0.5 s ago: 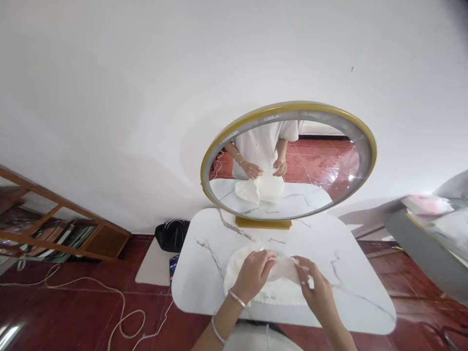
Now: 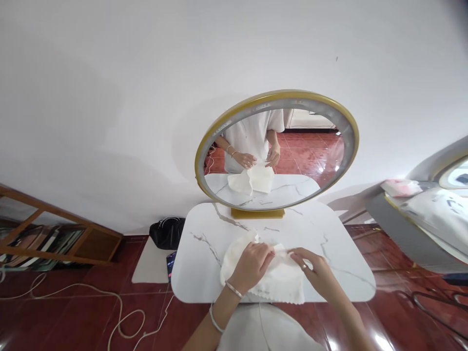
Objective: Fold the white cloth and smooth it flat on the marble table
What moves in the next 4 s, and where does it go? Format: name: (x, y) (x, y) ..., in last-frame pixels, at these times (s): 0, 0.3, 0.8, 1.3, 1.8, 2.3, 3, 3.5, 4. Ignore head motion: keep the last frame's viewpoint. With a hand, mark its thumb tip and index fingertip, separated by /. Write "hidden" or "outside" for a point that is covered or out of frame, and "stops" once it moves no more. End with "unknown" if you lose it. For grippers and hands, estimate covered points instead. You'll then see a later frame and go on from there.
white cloth with scalloped edge: (274, 275) (274, 276) (273, 276) (289, 271) (368, 234) (394, 293) (322, 261) (319, 259) (306, 237)
left hand: (273, 255)/(275, 258) (266, 267)/(266, 264) (261, 268)/(253, 269) (236, 254)/(235, 260) (288, 239)/(290, 241) (321, 264)/(310, 264) (278, 217)/(278, 218) (299, 231)/(292, 218) (289, 205)/(283, 208)
right hand: (293, 255)/(288, 258) (299, 254)/(294, 257) (303, 258)/(301, 257) (341, 239)/(345, 237) (457, 237)/(464, 236) (465, 274)/(455, 264) (333, 213)/(335, 215) (307, 232)/(303, 221) (294, 206)/(293, 200)

